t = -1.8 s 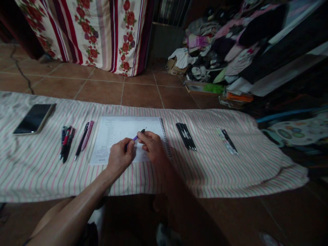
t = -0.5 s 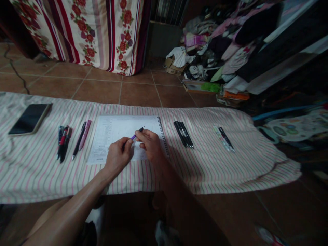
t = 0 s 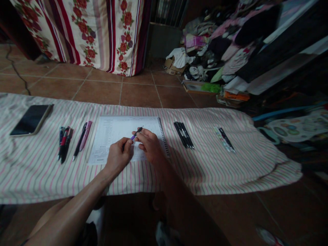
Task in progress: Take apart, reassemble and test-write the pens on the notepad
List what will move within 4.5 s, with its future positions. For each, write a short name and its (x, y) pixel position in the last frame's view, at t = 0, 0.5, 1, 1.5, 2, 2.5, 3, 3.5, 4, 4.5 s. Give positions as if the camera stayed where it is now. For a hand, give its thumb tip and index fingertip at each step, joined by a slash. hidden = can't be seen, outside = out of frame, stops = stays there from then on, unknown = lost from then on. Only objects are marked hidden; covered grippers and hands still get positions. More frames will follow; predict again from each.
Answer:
purple pen barrel with refill: (133, 138) (132, 140) (133, 140) (133, 141) (130, 142) (128, 143) stops
left hand: (132, 141)/(134, 145) (132, 142)/(133, 146) (133, 142)/(134, 138) (132, 143)/(135, 141) (134, 142)/(135, 141) (133, 143)/(134, 144) stops
right hand: (135, 133)/(136, 133) (140, 130)/(140, 130) (142, 128)/(139, 131) (141, 129)/(139, 132) (139, 130)/(140, 136) (137, 132)/(137, 136) (136, 131)/(138, 137) (137, 131)/(138, 137) (138, 133)/(136, 132) (140, 132)/(139, 130)

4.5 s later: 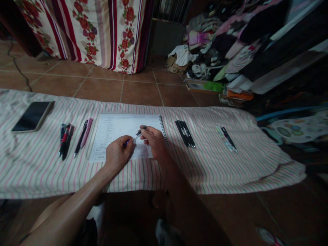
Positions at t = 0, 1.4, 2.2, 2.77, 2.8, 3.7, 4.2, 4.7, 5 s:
black pen grip section: (143, 128) (163, 127) (154, 130) (154, 134) (154, 134) hidden hidden hidden hidden
left hand: (132, 141)/(133, 142) (130, 141)/(130, 140) (130, 141)/(130, 141) (129, 141)/(130, 141) (129, 141)/(130, 141) (129, 139)/(130, 140) (132, 138)/(133, 138) (132, 141)/(132, 129) (132, 140)/(133, 133)
right hand: (142, 130)/(140, 128) (162, 128)/(164, 124) (156, 133)/(153, 131) (152, 135)/(152, 131) (152, 135)/(152, 131) (137, 132)/(135, 135) (136, 132)/(135, 135) (138, 131)/(138, 135) (138, 130)/(139, 134)

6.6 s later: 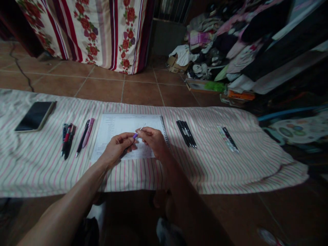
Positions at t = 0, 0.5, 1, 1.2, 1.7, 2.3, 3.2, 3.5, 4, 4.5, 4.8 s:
right hand: (137, 131)/(137, 134) (137, 132)/(136, 130) (136, 132)/(134, 131) (137, 133)/(135, 132) (137, 136)/(136, 133) (139, 134)/(136, 134) (142, 134)/(139, 134) (141, 134)/(139, 131) (160, 134)/(158, 132) (157, 137)/(155, 137) (160, 136)/(156, 135)

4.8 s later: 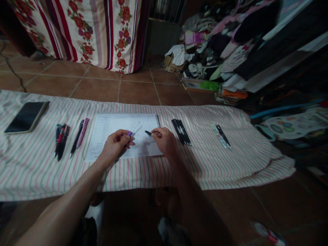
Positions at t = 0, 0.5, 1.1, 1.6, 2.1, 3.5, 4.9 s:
right hand: (155, 134)/(151, 133) (155, 134)/(151, 132) (154, 134)/(151, 132) (153, 134)/(150, 134) (155, 133)/(152, 133) (154, 133)/(153, 133) (143, 131)/(141, 129)

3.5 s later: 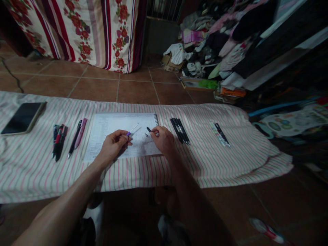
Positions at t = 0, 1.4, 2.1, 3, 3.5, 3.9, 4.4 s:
black pen grip section: (149, 130) hidden hidden (149, 129) (152, 124) stops
right hand: (153, 133)/(152, 132) (142, 130)/(139, 129) (136, 131)/(135, 131) (152, 132)/(150, 129) (152, 128)/(150, 124) (152, 126)/(151, 124) (154, 123)/(156, 126)

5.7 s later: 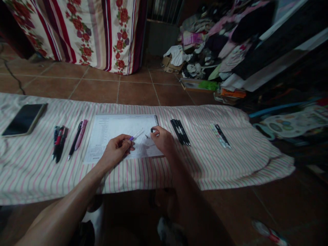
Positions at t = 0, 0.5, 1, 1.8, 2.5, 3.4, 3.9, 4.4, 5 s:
right hand: (153, 134)/(151, 129) (152, 130)/(149, 128) (142, 133)/(140, 130) (140, 133)/(141, 134) (153, 133)/(151, 132) (153, 134)/(147, 134) (152, 135)/(150, 134) (154, 133)/(153, 125) (155, 129)/(154, 123)

